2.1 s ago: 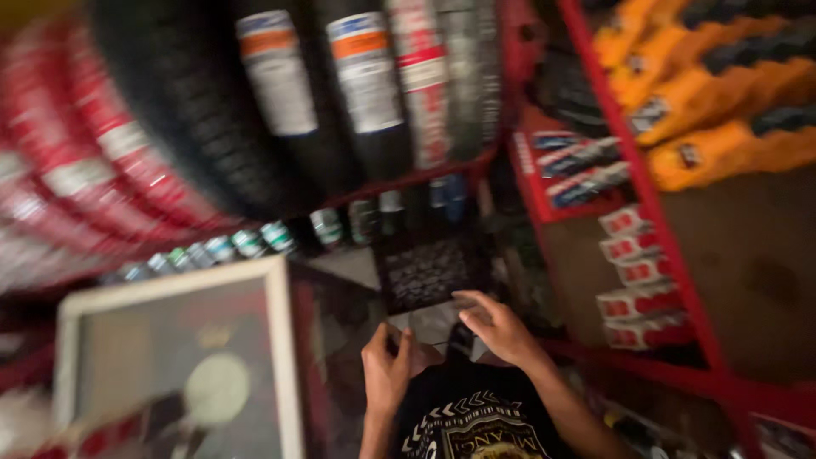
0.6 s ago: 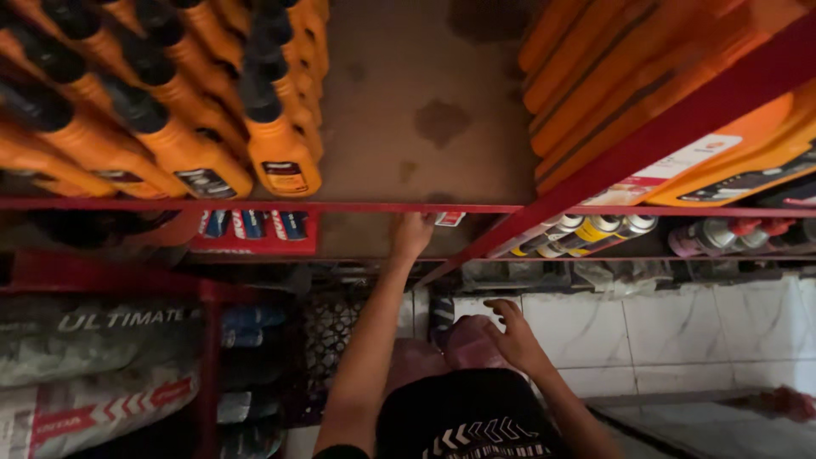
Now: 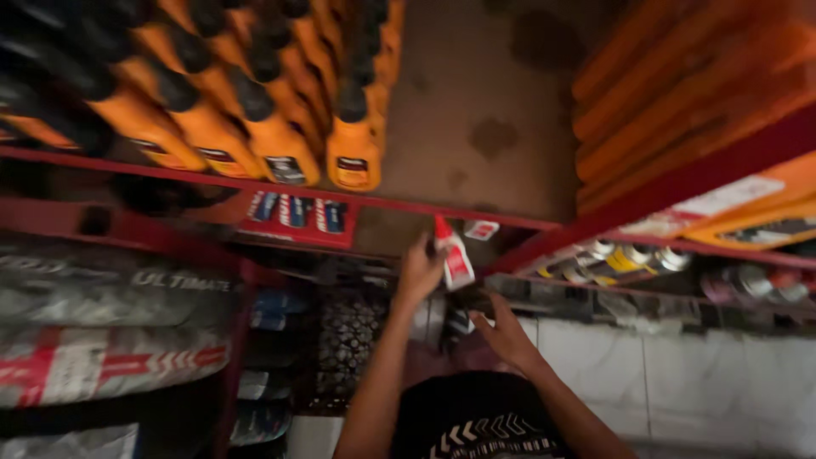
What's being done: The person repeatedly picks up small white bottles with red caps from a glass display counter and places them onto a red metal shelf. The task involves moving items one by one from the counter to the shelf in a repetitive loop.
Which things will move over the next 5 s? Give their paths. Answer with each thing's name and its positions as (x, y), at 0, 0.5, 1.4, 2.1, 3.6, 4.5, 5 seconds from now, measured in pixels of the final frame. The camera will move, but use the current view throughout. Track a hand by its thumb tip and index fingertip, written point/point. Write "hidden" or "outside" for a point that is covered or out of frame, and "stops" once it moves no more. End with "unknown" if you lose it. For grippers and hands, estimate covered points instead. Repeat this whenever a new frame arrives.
small white bottle with red nozzle cap: (454, 259) (417, 333) outside outside hidden hidden hidden
left hand: (448, 247)/(434, 236) (396, 317)/(390, 309) outside outside (397, 368)/(387, 359) (398, 314)/(393, 299) (386, 318)/(384, 306)
right hand: (472, 314)/(475, 293) (418, 318)/(414, 299) outside outside (435, 304)/(422, 294) (397, 224)/(406, 202) (394, 190)/(401, 185)

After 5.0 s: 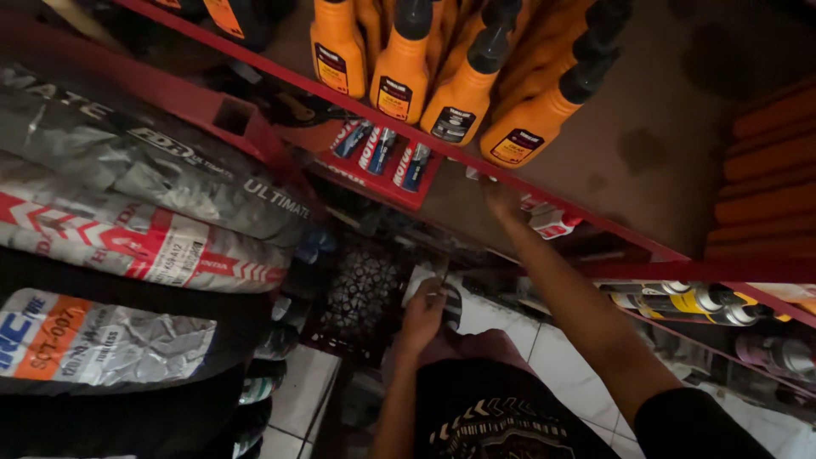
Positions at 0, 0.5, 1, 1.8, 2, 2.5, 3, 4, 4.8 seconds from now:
small white bottle with red nozzle cap: hidden (476, 204) (531, 273) (518, 352) (510, 401) outside outside outside outside
left hand: (442, 292)/(441, 280) (444, 288)/(441, 278) (494, 288)/(484, 265) (504, 350)/(494, 349) (494, 392)/(477, 380) outside outside outside outside
right hand: (478, 171)/(485, 167) (483, 196)/(491, 188) (518, 245)/(521, 217) (494, 327)/(472, 313) (474, 356)/(454, 349) outside outside outside outside

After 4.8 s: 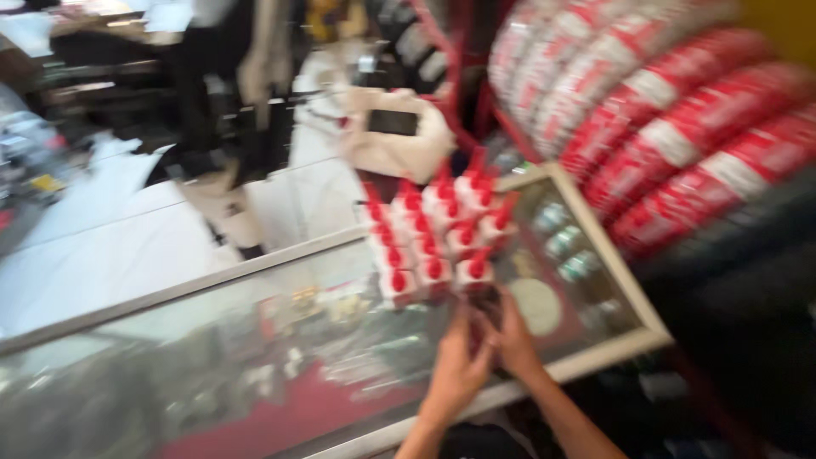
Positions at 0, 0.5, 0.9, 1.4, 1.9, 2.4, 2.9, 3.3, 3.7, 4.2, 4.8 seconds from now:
left hand: (491, 341)/(462, 296) (468, 352)/(439, 307) (480, 358)/(466, 320) (604, 457)/(613, 422) outside outside outside outside outside outside outside
right hand: (478, 315)/(488, 287) (485, 297)/(497, 260) (510, 295)/(532, 270) (652, 447)/(674, 433) outside outside outside outside outside outside outside

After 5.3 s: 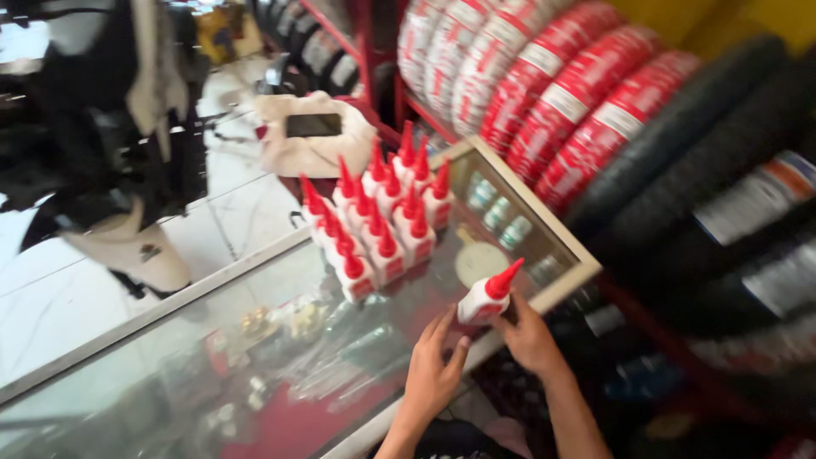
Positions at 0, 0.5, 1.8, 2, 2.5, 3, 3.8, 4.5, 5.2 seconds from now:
small white bottle with red nozzle cap: (485, 301) (449, 229) (446, 217) stops
small white bottle with red nozzle cap: outside outside outside outside outside outside outside outside (683, 455)
left hand: (465, 340)/(454, 304) (442, 329)/(426, 302) (649, 415)/(651, 401) outside outside outside outside outside outside/(667, 439)
right hand: (490, 315)/(495, 284) (459, 242)/(458, 222) outside outside outside outside outside outside outside/(685, 457)

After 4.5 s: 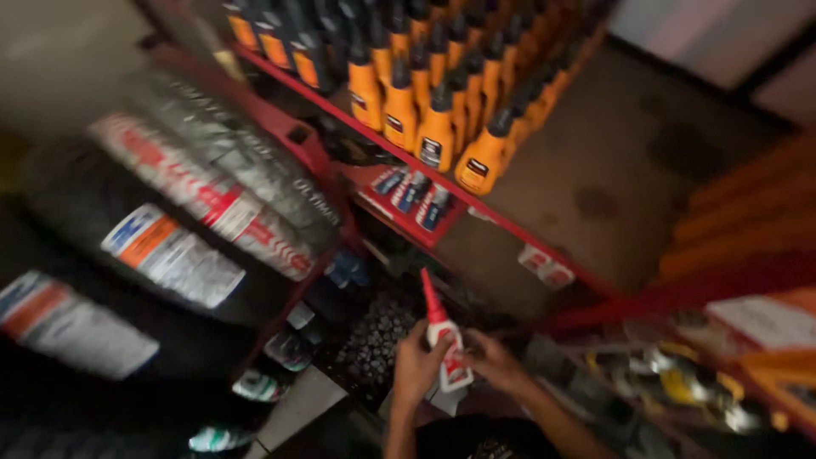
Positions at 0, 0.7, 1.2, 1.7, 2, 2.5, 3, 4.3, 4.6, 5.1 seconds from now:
small white bottle with red nozzle cap: (447, 349) outside outside outside outside outside outside outside stops
left hand: (450, 334)/(442, 321) outside outside outside outside outside outside outside outside (491, 369)/(477, 365)
right hand: (459, 350)/(454, 338) (441, 449)/(420, 434) outside outside outside outside outside outside (434, 412)/(422, 397) (527, 340)/(521, 326)

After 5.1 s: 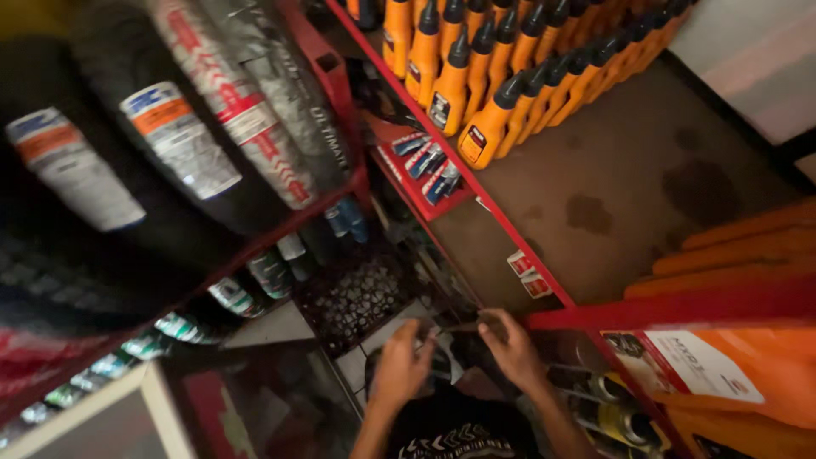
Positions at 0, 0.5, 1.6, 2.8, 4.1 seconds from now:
small white bottle with red nozzle cap: (522, 264) (522, 264) (440, 319) outside outside
left hand: (435, 334)/(425, 328) (505, 280)/(504, 259) (441, 313)/(439, 302) outside outside
right hand: (482, 326)/(482, 312) (464, 351)/(471, 339) (451, 322)/(458, 307) outside outside

